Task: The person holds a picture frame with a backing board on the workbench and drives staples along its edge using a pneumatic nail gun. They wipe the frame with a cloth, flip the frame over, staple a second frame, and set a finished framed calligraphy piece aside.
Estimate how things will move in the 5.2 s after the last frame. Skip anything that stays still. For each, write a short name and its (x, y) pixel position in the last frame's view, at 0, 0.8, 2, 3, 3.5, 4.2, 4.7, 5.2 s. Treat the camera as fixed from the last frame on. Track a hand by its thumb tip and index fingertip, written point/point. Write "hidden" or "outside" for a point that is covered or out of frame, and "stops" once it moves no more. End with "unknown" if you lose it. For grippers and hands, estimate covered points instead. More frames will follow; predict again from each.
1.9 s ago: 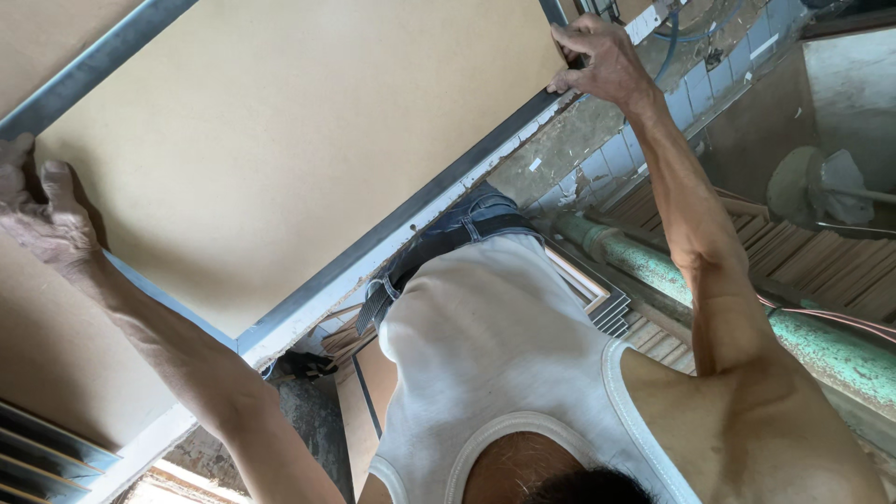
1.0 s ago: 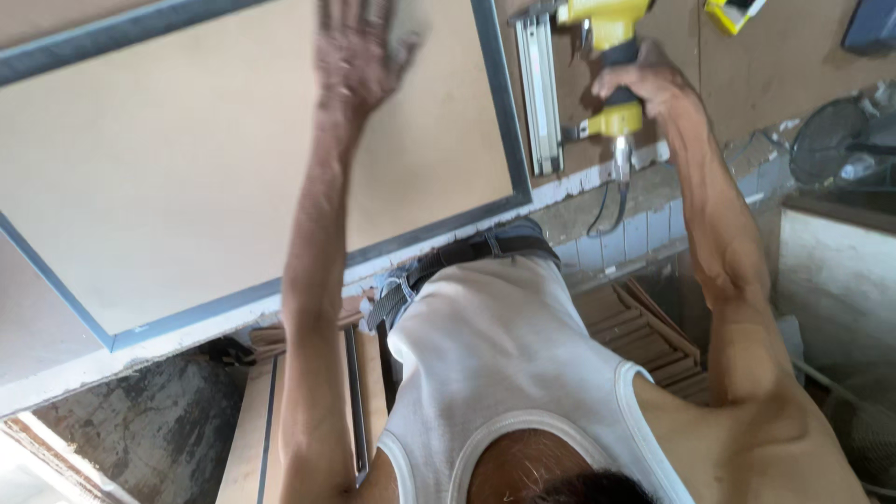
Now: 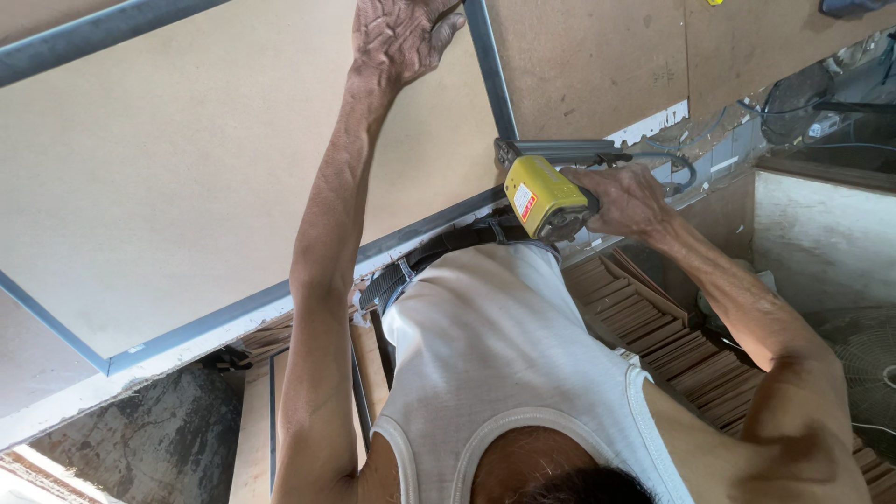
yellow pneumatic nail gun: (549, 193) (551, 162) (547, 27) outside (394, 10) (337, 7) (325, 30) (24, 61)
right hand: (584, 207)/(561, 167) (594, 184)/(568, 138) (560, 78)/(563, 55) (503, 8)/outside (404, 62)/(398, 31) (351, 68)/(339, 27) (336, 84)/(324, 42) (93, 114)/(69, 77)

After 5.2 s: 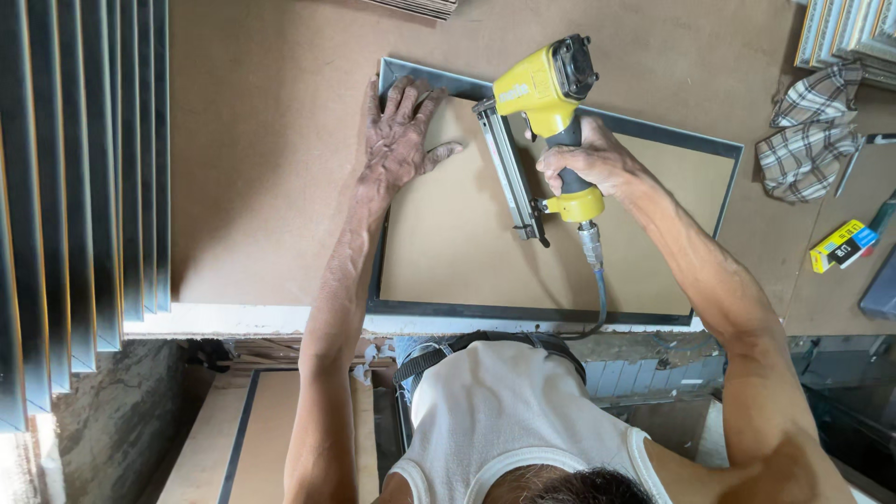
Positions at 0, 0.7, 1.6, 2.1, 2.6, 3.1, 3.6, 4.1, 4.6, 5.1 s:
yellow pneumatic nail gun: (546, 126) (544, 118) (497, 104) (488, 170) (480, 180) (487, 200) (523, 257) (523, 267) (561, 293) (590, 306)
left hand: (463, 152)/(439, 87) (468, 155)/(424, 85) (427, 177)/(400, 143) (415, 236)/(387, 207) (406, 247)/(387, 227) (401, 245)/(384, 225) (446, 277)/(436, 236) (443, 272)/(440, 238) (450, 277)/(441, 242) (532, 289)/(545, 256)
right hand: (547, 166)/(534, 138) (529, 162)/(516, 134) (482, 158)/(469, 135) (483, 240)/(467, 214) (468, 263)/(455, 234) (480, 289)/(464, 259) (540, 342)/(526, 312) (526, 355)/(515, 321) (562, 372)/(552, 336) (606, 369)/(603, 352)

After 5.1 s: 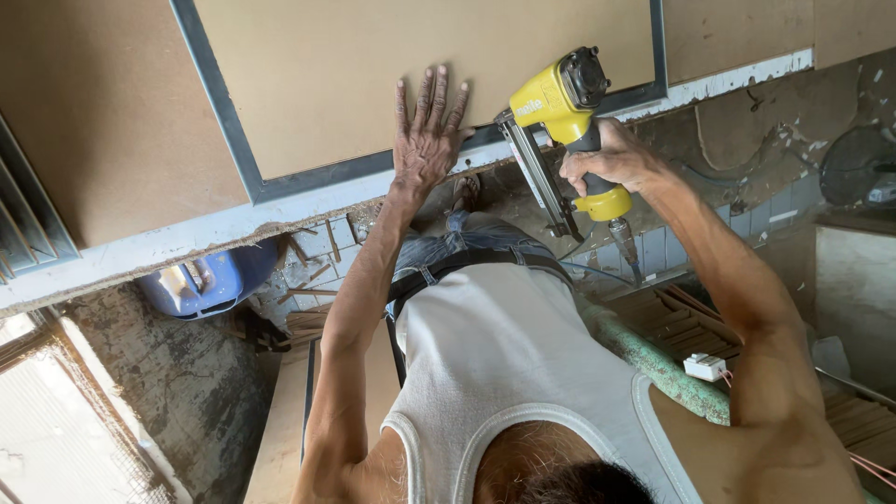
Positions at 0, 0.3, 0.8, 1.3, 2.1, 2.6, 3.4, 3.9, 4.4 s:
framed calligraphy picture with backing board: (420, 59) (420, 59) (420, 59) (420, 59) (420, 59) (428, 8) outside outside outside
yellow pneumatic nail gun: (564, 133) (565, 132) (658, 123) (689, 105) (758, 2) outside stops
left hand: (475, 131)/(468, 83) (474, 133)/(467, 85) (512, 130)/(510, 79) (563, 118)/(573, 70) (467, 74)/(443, 22) (196, 5)/(185, 50) (251, 74)/(278, 69) outside outside
right hand: (567, 170)/(562, 156) (564, 172)/(561, 155) (650, 165)/(638, 133) (684, 148)/(674, 120) (751, 15)/outside outside (815, 88)/(798, 81) (628, 98)/(625, 95) outside

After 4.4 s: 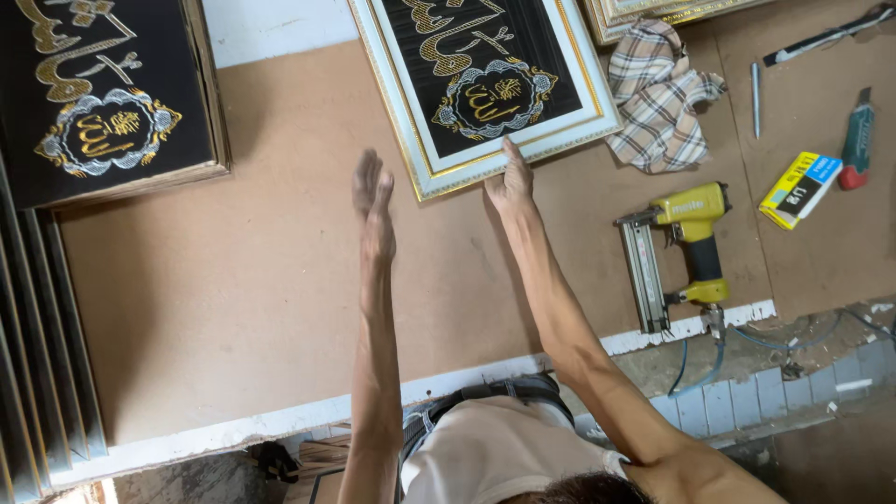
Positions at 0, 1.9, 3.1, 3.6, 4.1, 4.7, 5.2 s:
framed calligraphy picture with backing board: (476, 59) (210, 39) hidden hidden hidden hidden hidden
empty picture frame with glass: hidden outside (380, 254) (383, 259) (384, 261) (392, 256) (398, 243)
plaid cloth: (661, 98) (661, 98) hidden (513, 188) (388, 239) (444, 220) (447, 277)
left hand: (389, 182)/(365, 160) outside (213, 314)/(203, 305) (224, 289)/(201, 269) (227, 293)/(210, 274) (231, 293)/(212, 277) (229, 298)/(212, 283)
right hand: (505, 131)/(501, 126) outside unknown

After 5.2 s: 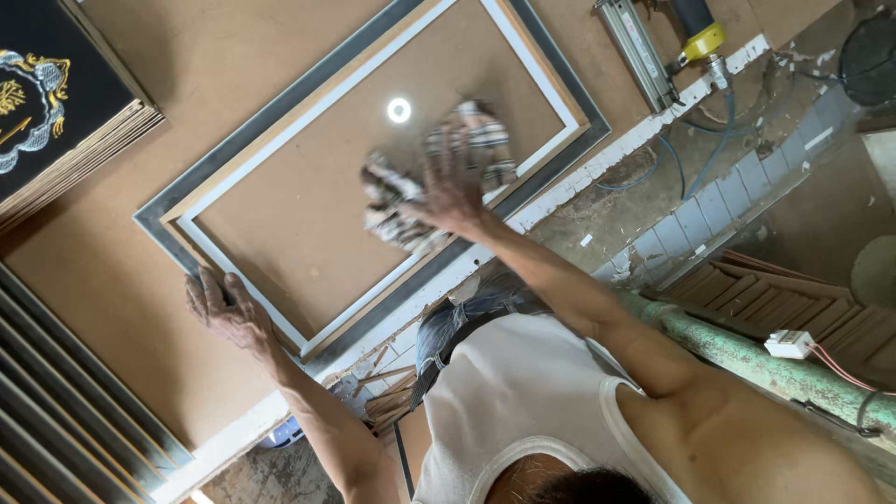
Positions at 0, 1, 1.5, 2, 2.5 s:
plaid cloth: (437, 175) (223, 274) (430, 161) (331, 164) (406, 174)
left hand: (231, 275)/(204, 269) (203, 277)/(195, 248) (211, 280)/(201, 259) (217, 277)/(202, 265) (234, 269)/(204, 262)
right hand: (395, 216)/(420, 144) (260, 295)/(201, 240) (432, 192)/(414, 138) (362, 218)/(309, 152) (404, 203)/(389, 146)

